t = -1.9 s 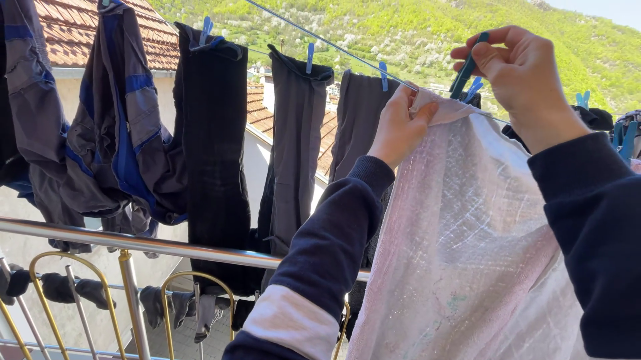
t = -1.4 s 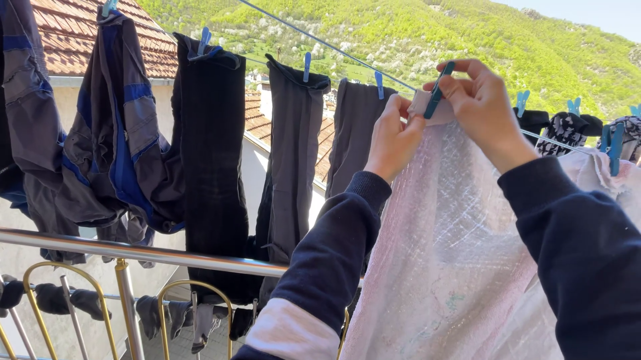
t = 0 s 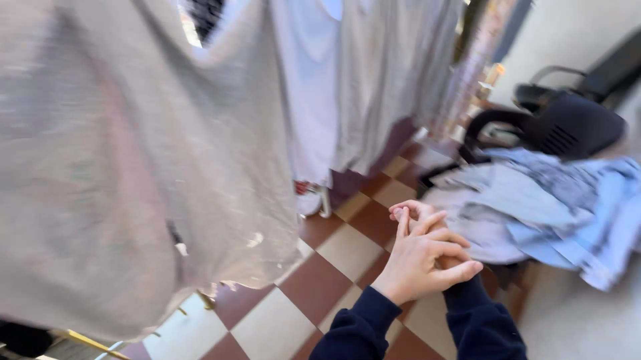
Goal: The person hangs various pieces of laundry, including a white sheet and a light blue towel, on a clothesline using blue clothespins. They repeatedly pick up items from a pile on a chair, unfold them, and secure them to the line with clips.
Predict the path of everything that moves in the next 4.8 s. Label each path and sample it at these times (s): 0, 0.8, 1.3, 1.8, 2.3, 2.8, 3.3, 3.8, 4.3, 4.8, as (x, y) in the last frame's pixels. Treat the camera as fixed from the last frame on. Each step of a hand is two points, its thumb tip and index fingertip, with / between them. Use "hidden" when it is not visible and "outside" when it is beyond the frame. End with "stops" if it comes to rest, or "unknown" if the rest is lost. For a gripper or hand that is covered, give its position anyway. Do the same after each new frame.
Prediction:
lavender-white towel: (616, 225) (616, 225) (616, 225) (616, 225) outside outside outside outside stops
light blue towel: (581, 215) (581, 215) (581, 215) (581, 215) (581, 215) (581, 215) (581, 215) (581, 215) (616, 219) outside
crumpled grey cloth: (561, 180) (561, 180) (561, 180) (561, 180) (561, 180) (574, 176) (564, 182) (572, 165) (554, 205) (564, 180)
left hand: (478, 269)/(468, 270) (612, 220)/(605, 256) outside outside (618, 236)/(614, 237) (597, 215)/(598, 204) (582, 226)/(594, 211) (574, 198)/(578, 193) (507, 213)/(505, 214) (539, 207)/(518, 189)
right hand: (419, 201)/(418, 199) (499, 239)/(496, 236) (540, 225)/(534, 223) (606, 229)/(603, 225) outside outside outside outside (613, 214)/outside outside

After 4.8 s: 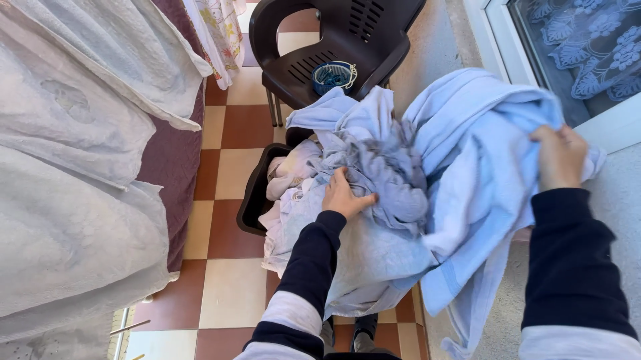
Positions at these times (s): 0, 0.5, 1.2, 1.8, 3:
lavender-white towel: (586, 160) (586, 160) (586, 160) (551, 202) outside
light blue towel: (481, 170) (456, 175) (475, 178) stops
crumpled grey cloth: (381, 178) (376, 186) (377, 195) stops
left hand: (375, 198)/(346, 171) (381, 214)/(371, 196) (403, 186)/(393, 185) (485, 194)/(508, 162) (477, 205)/(474, 144)
right hand: (535, 135)/(540, 131) (490, 141)/(509, 153) (537, 175)/(563, 169) (525, 175)/(536, 173) outside

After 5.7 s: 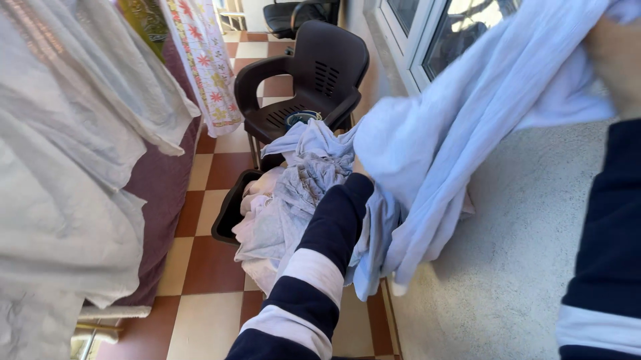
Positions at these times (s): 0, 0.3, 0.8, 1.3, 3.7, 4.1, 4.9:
lavender-white towel: (461, 130) (420, 178) (307, 231) (160, 276) outside hidden hidden
left hand: (391, 149)/(394, 137) (364, 140)/(384, 150) (280, 170)/(275, 179) (71, 192)/(66, 179) unknown
right hand: (563, 19)/outside (446, 102)/(435, 91) (285, 133)/(278, 126) (121, 247)/(137, 225) unknown

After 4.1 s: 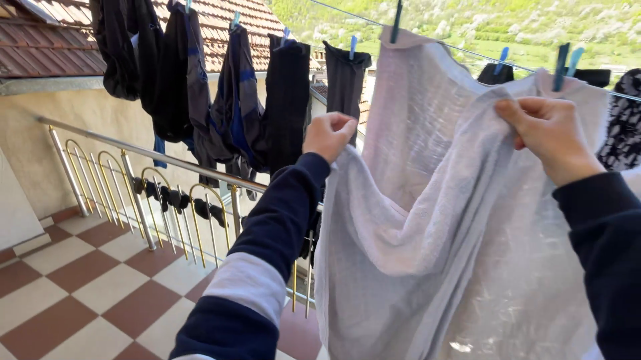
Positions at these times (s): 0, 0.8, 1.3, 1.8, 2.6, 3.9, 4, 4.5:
dark teal clothespin: (397, 20) (397, 20) (397, 20) (397, 20) (391, 51) (450, 43) (448, 35) (418, 62)
sheer pale pink cloth: (416, 125) (416, 125) (416, 125) (416, 125) (417, 162) (433, 164) (428, 160) (415, 144)
lavender-white towel: (406, 245) (337, 165) (351, 135) (347, 152) (346, 161) (341, 159) (339, 156) (350, 138)
left hand: (352, 125)/(353, 126) (371, 57)/(369, 66) outside (398, 24)/(413, 35) (408, 49)/(412, 41) (407, 43)/(412, 36) (405, 41)/(409, 34) (402, 37)/(406, 31)
right hand: (498, 102)/(498, 115) (358, 55)/(369, 63) outside (416, 16)/(421, 31) (396, 48)/(400, 31) (439, 54)/(438, 57) (435, 43)/(433, 43) (423, 54)/(405, 52)

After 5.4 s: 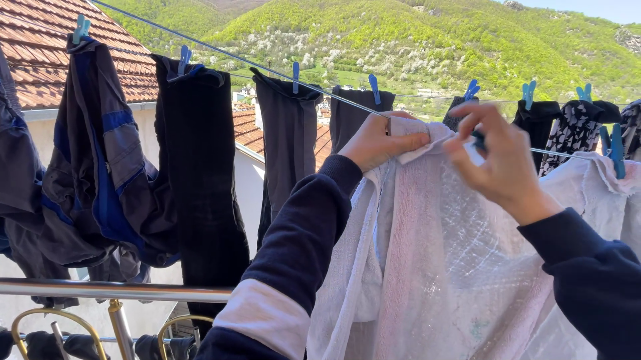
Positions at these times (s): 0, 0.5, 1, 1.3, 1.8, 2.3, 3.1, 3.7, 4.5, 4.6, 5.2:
dark teal clothespin: (479, 138) (460, 86) (434, 103) (426, 113) (433, 121) (430, 88) hidden hidden hidden hidden hidden
sheer pale pink cloth: (461, 255) (462, 250) (466, 251) (458, 260) (468, 268) (432, 323) stops
lavender-white towel: (346, 265) (359, 261) (356, 259) (356, 268) (380, 279) (360, 253) stops
left hand: (428, 139)/(422, 131) (434, 137)/(419, 135) (438, 139)/(414, 140) (435, 141)/(403, 136) (430, 132)/(406, 146) (515, 196)/(520, 187) outside outside outside outside outside
right hand: (461, 138)/(457, 118) (460, 73)/(450, 63) (436, 86)/(428, 84) (424, 114)/(419, 101) (420, 148)/(428, 143) (499, 190)/(498, 165) outside outside outside outside outside

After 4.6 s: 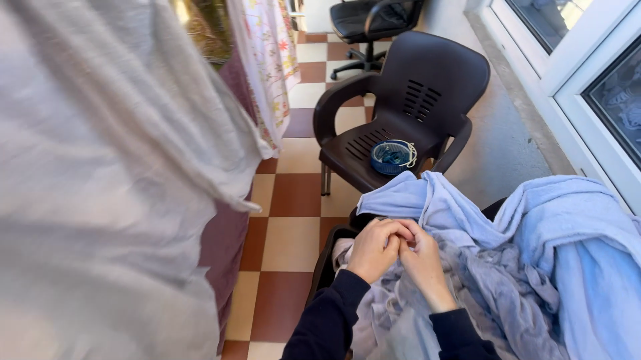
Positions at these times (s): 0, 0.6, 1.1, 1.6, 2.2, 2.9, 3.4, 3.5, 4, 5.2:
teal-blue clothespin: hidden hidden (409, 181) (408, 167) (406, 141) (349, 172) (269, 249) (229, 277) outside hidden
left hand: (393, 235)/(407, 240) (381, 182)/(388, 181) (401, 178)/(406, 174) (401, 173)/(405, 164) (397, 149)/(402, 133) (333, 194)/(346, 164) (249, 290)/(255, 259) (212, 324)/(213, 290) outside unknown
right hand: (401, 239)/(389, 220) (404, 182)/(401, 181) (408, 184)/(410, 181) (405, 168)/(409, 164) (401, 143)/(405, 140) (343, 172)/(342, 159) (253, 252)/(240, 247) (212, 283)/(197, 281) outside unknown

